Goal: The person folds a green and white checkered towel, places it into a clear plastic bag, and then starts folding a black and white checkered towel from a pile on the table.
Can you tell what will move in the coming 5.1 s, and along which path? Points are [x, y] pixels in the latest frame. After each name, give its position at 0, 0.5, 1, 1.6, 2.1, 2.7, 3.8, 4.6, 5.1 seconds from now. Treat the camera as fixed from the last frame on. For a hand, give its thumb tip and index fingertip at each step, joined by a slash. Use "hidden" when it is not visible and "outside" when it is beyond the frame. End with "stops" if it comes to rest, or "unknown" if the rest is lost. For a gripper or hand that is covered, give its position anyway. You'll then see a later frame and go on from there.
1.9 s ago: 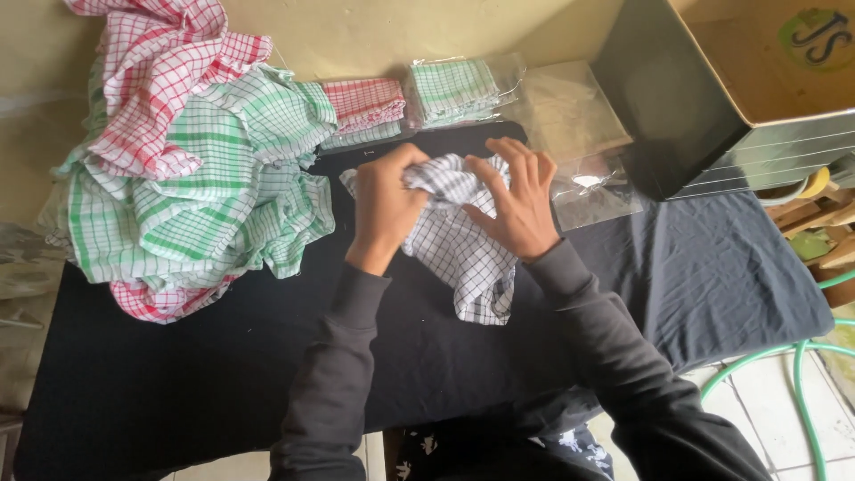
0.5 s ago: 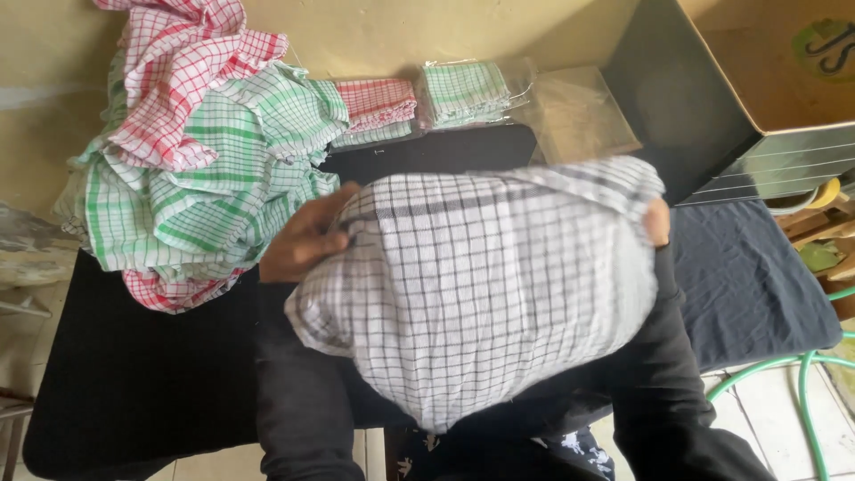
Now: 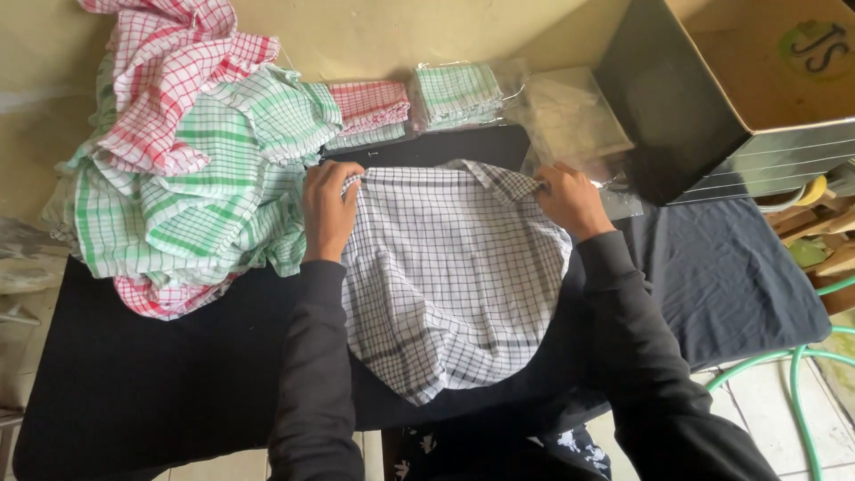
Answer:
black and white checkered towel: [452, 274] [452, 274] [449, 273] [432, 260] [437, 276] [442, 294] [444, 291] [446, 295] [439, 260]
clear plastic bag: [608, 190] [608, 190] [608, 190] [608, 190] [608, 190] [561, 176] [588, 151] [579, 161] [579, 161]
left hand: [357, 185]/[361, 172] [348, 210]/[340, 179] [338, 173]/[327, 173] [314, 170]/[323, 155] [314, 198]/[328, 185] [322, 229]/[327, 217] [361, 240]/[355, 235] [339, 245]/[334, 239] [342, 223]/[309, 202]
right hand: [536, 197]/[532, 178] [545, 178]/[540, 165] [520, 179]/[538, 155] [529, 163]/[532, 141] [551, 190]/[539, 162] [576, 207]/[563, 184] [577, 148]/[565, 132] [537, 223]/[532, 213] [544, 214]/[541, 180]

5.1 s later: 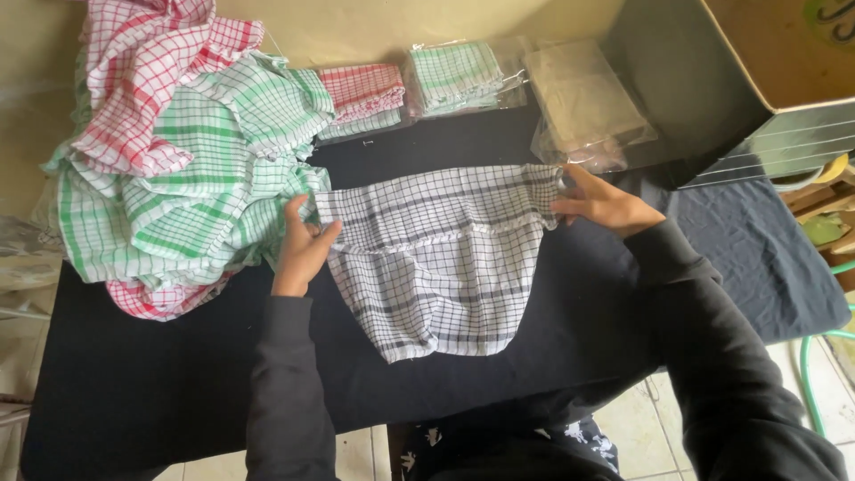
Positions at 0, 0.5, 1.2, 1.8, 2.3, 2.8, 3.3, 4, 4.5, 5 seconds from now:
black and white checkered towel: [438, 254] [438, 259] [441, 262] [457, 264] [462, 268] [471, 290] stops
left hand: [335, 219]/[301, 198] [327, 240]/[311, 210] [340, 299]/[330, 265] [339, 312]/[347, 299] [340, 328]/[350, 311] [334, 337]/[329, 318] [331, 215]/[318, 198] [326, 216]/[323, 205] [326, 219]/[323, 204] [325, 232]/[322, 213]
right hand: [546, 205]/[543, 169] [560, 201]/[570, 163] [564, 244]/[570, 198] [588, 278]/[589, 224] [590, 295]/[588, 250] [611, 285]/[605, 263] [556, 192]/[571, 166] [576, 178]/[579, 159] [582, 180]/[580, 160] [589, 209]/[591, 177]

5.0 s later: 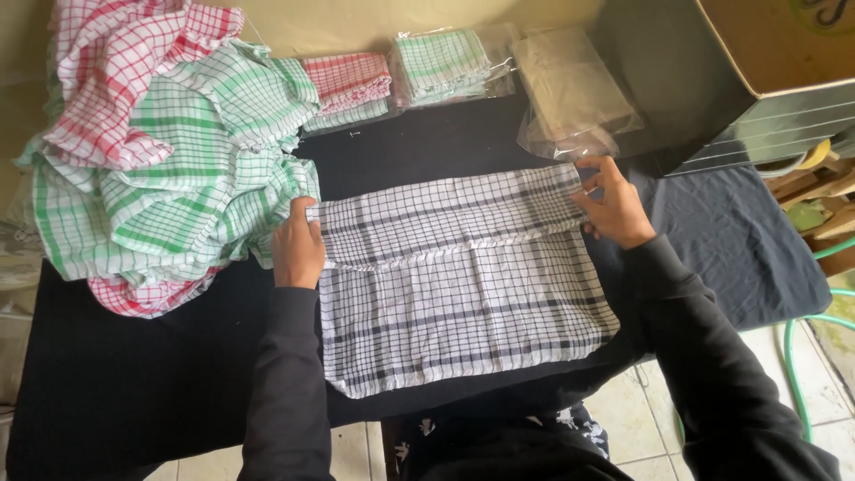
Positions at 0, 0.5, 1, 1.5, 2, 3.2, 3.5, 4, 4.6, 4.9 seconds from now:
black and white checkered towel: [462, 278] [462, 281] [467, 287] [473, 288] [462, 287] [453, 286] [453, 286] [451, 255] [447, 242] [447, 244]
left hand: [314, 224]/[311, 205] [319, 245]/[308, 215] [350, 226]/[344, 204] [378, 232]/[356, 201] [337, 217]/[328, 209] [360, 398]/[361, 365] [350, 398]/[341, 390] [332, 292]/[317, 290] [329, 243]/[322, 244] [327, 243]/[322, 244]
right hand: [578, 197]/[581, 165] [574, 216]/[594, 181] [552, 209]/[551, 180] [537, 218]/[534, 181] [557, 186]/[557, 176] [594, 313]/[584, 290] [603, 343]/[595, 330] [604, 257]/[590, 237] [566, 229]/[568, 215] [580, 238]/[567, 214]

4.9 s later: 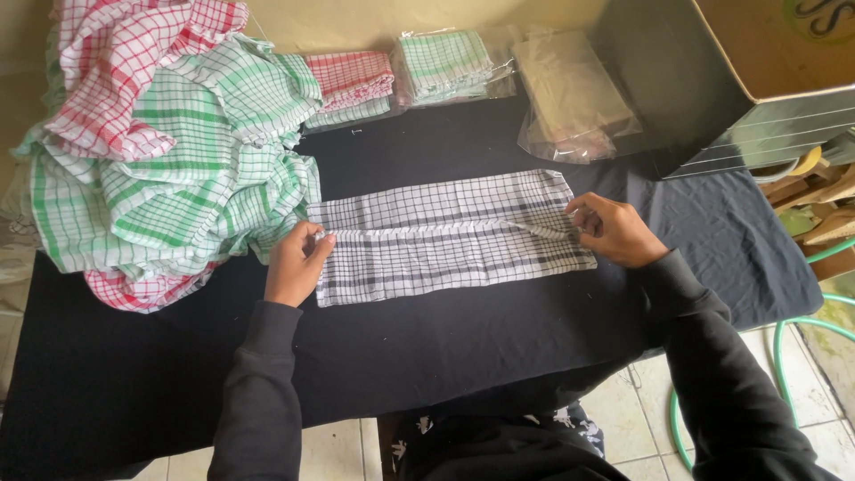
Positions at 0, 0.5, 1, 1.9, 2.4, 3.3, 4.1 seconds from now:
left hand: [329, 236]/[324, 238] [328, 236]/[322, 237] [331, 242]/[324, 239] [330, 231]/[322, 234] [325, 226]/[318, 229] [318, 207]/[312, 210] [323, 209]/[317, 209]
right hand: [580, 234]/[568, 210] [574, 202]/[576, 199] [567, 212]/[567, 206] [567, 198]/[566, 189] [563, 182]/[558, 174] [562, 170]/[566, 168] [559, 173]/[557, 167]

